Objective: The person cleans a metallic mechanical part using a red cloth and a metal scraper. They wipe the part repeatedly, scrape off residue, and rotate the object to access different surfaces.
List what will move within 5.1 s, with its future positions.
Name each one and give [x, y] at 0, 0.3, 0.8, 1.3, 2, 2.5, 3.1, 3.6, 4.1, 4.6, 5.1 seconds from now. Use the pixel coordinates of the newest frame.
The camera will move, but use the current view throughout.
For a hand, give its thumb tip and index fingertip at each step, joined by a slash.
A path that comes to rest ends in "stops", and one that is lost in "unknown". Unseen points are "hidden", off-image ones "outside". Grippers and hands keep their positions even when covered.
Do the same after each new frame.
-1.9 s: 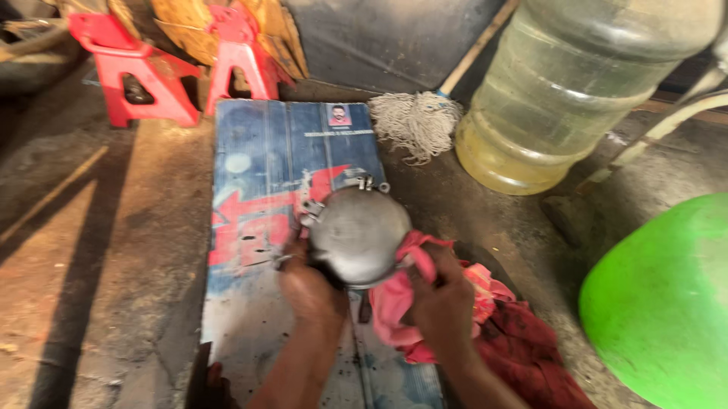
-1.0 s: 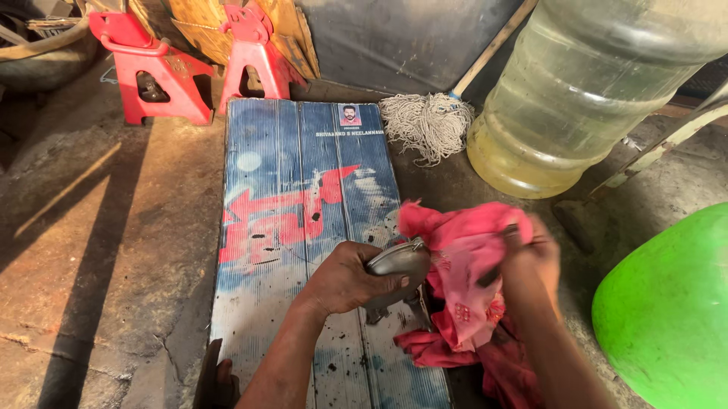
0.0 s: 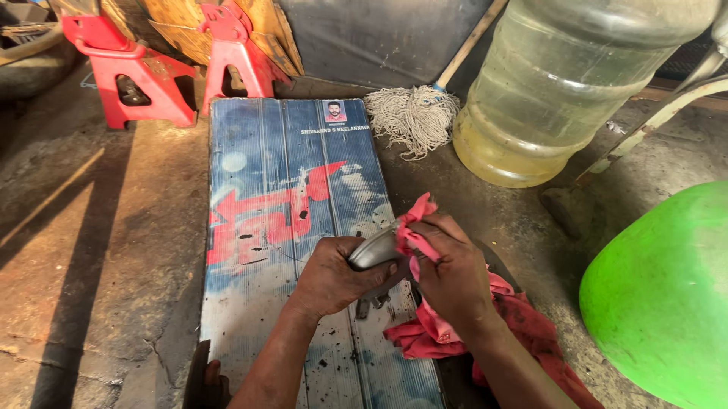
round metal engine cover: [379, 254] [382, 264] [373, 261] [371, 260] [385, 284] [405, 270] [411, 272] [380, 255] [394, 255] [394, 251] [382, 253]
red cloth: [444, 312] [454, 298] [454, 314] [452, 314] [457, 287] [443, 313] [445, 318] [439, 322] [438, 323] [438, 321] [448, 311]
left hand: [391, 273]/[388, 267] [380, 272]/[380, 261] [364, 262]/[365, 257] [356, 255]/[359, 255] [384, 282]/[378, 280] [423, 292]/[415, 291] [422, 290]/[408, 293] [399, 261]/[394, 269] [413, 266]/[405, 273] [408, 269]/[393, 279] [402, 267]/[394, 275]
right hand: [425, 254]/[416, 233] [454, 229]/[449, 228] [436, 252]/[428, 242] [434, 251]/[429, 236] [461, 218]/[449, 222] [429, 235]/[429, 229] [428, 230]/[427, 239] [412, 251]/[404, 224] [438, 255]/[428, 221] [432, 253]/[421, 222] [419, 266]/[399, 234]

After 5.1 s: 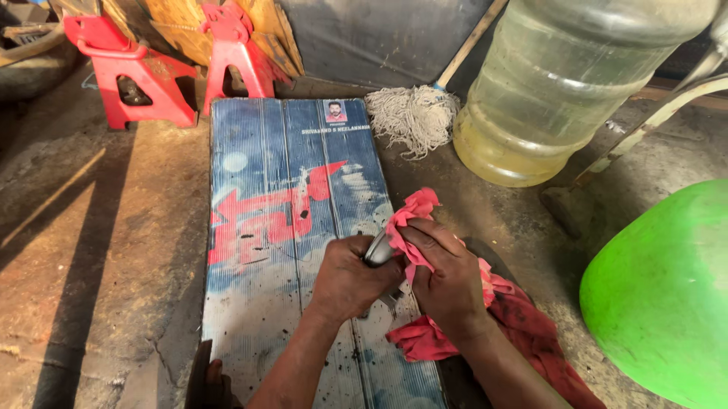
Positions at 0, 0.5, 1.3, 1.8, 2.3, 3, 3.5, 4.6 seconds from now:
round metal engine cover: [383, 250] [405, 256] [391, 250] [383, 257] [346, 243] [386, 233] [355, 230] [390, 249]
red cloth: [449, 307] [458, 310] [467, 316] [447, 281] [465, 283] [450, 287] [435, 290] [455, 316]
left hand: [403, 264]/[395, 272] [404, 270]/[401, 262] [386, 267]/[381, 231] [395, 282]/[384, 263] [353, 256]/[340, 249] [356, 222]/[372, 236] [314, 211]/[342, 209] [368, 220]/[382, 239]
right hand: [420, 262]/[400, 231] [469, 246]/[462, 219] [443, 247]/[431, 231] [458, 221]/[443, 215] [522, 208]/[510, 227] [384, 287]/[392, 264] [371, 300]/[387, 271] [399, 250]/[423, 251]

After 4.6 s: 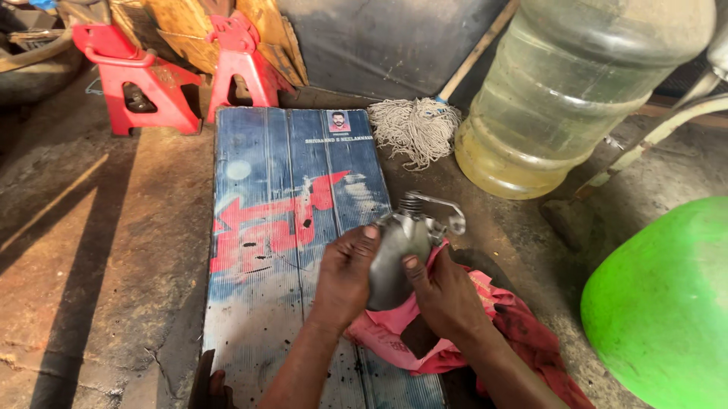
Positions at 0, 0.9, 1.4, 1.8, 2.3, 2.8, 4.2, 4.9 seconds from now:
round metal engine cover: [396, 261] [389, 262] [346, 249] [362, 271] [382, 241] [336, 233] [376, 249] [373, 247]
red cloth: [461, 329] [455, 330] [462, 307] [466, 336] [461, 355] stops
flat metal scraper: [367, 317] [367, 317] [367, 317] [367, 317] [367, 317] [366, 309] [417, 246] [417, 243]
left hand: [374, 232]/[388, 251] [356, 236]/[379, 256] [296, 214]/[326, 212] [324, 218]/[348, 225] [396, 295]/[370, 201] [309, 240]/[340, 210] [368, 281]/[378, 193] [366, 277]/[376, 188]
right hand: [404, 261]/[427, 263] [411, 257]/[432, 276] [483, 256]/[515, 256] [442, 232]/[425, 238] [424, 238]/[404, 258] [372, 339]/[369, 302] [415, 251]/[428, 253] [418, 245]/[427, 232]

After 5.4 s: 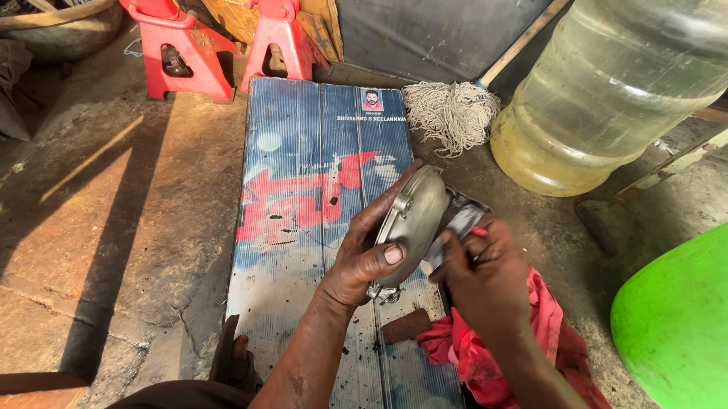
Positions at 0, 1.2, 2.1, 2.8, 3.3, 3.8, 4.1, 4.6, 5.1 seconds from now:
round metal engine cover: [409, 227] [414, 231] [411, 227] [376, 207] [370, 211] [374, 213] [368, 213] [366, 213] [358, 210]
flat metal scraper: [454, 233] [451, 234] [460, 229] [460, 226] [473, 223] [472, 239] [464, 246] [467, 234] [468, 244]
left hand: [405, 256]/[414, 169] [411, 258]/[424, 172] [405, 250]/[415, 169] [348, 206]/[379, 178] [303, 194]/[367, 177] [307, 201]/[363, 180] [304, 200]/[362, 177] [293, 201]/[356, 176] [274, 202]/[332, 176]
right hand: [445, 235]/[458, 236] [445, 236]/[450, 215] [451, 234]/[467, 232] [451, 237]/[466, 243] [457, 240]/[495, 189] [456, 245]/[489, 219] [451, 252]/[482, 221] [451, 256]/[479, 206] [474, 254]/[481, 233]

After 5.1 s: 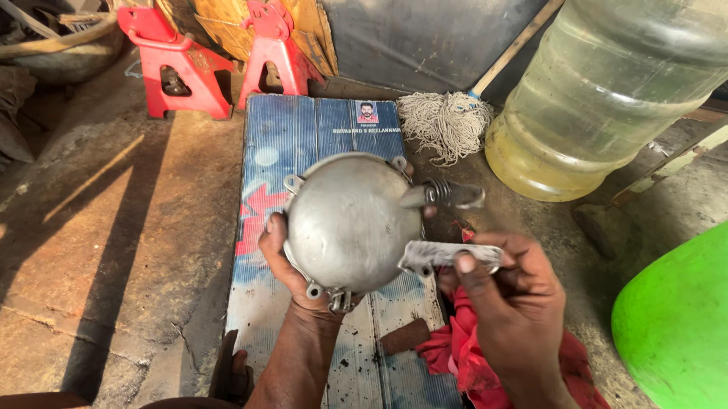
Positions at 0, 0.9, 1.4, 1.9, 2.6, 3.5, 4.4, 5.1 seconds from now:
round metal engine cover: [353, 223] [318, 208] [365, 220] [355, 219] [340, 215] [345, 217] [348, 216] [351, 220]
flat metal scraper: [452, 257] [455, 251] [426, 250] [431, 248] [432, 238] [435, 258] [455, 259] [513, 301]
left hand: [268, 218]/[326, 190] [232, 211]/[303, 169] [283, 206]/[350, 177] [275, 207]/[336, 181] [261, 203]/[333, 166] [271, 212]/[336, 177] [265, 215]/[329, 178] [303, 207]/[347, 180]
right hand: [466, 264]/[473, 243] [462, 272]/[463, 254] [445, 280]/[442, 264] [445, 266]/[450, 248] [450, 262]/[447, 252] [432, 263]/[436, 252] [447, 258]/[452, 246] [495, 294]/[536, 293]

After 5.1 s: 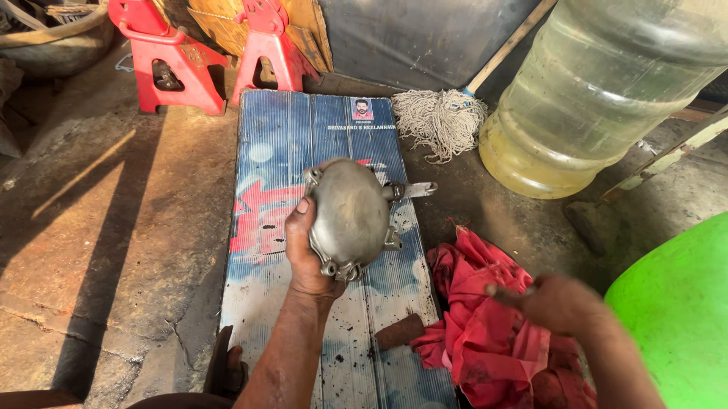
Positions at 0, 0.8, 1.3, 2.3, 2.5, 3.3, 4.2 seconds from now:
round metal engine cover: [348, 215] [362, 229] [375, 221] [381, 226] [394, 235] [411, 252] [360, 222]
red cloth: [489, 324] [446, 302] [438, 299] [447, 303] [445, 310] [450, 310] [444, 302]
left hand: [300, 201]/[344, 176] [304, 206]/[355, 185] [332, 218]/[373, 187] [345, 235]/[373, 195] [376, 239]/[392, 196] [394, 251]/[413, 216] [310, 218]/[349, 195]
right hand: [490, 289]/[529, 288] [438, 276]/[434, 263] [442, 262]/[441, 258] [433, 256]/[431, 245] [420, 269]/[418, 258] [459, 249]/[454, 252] [440, 263]/[434, 249]

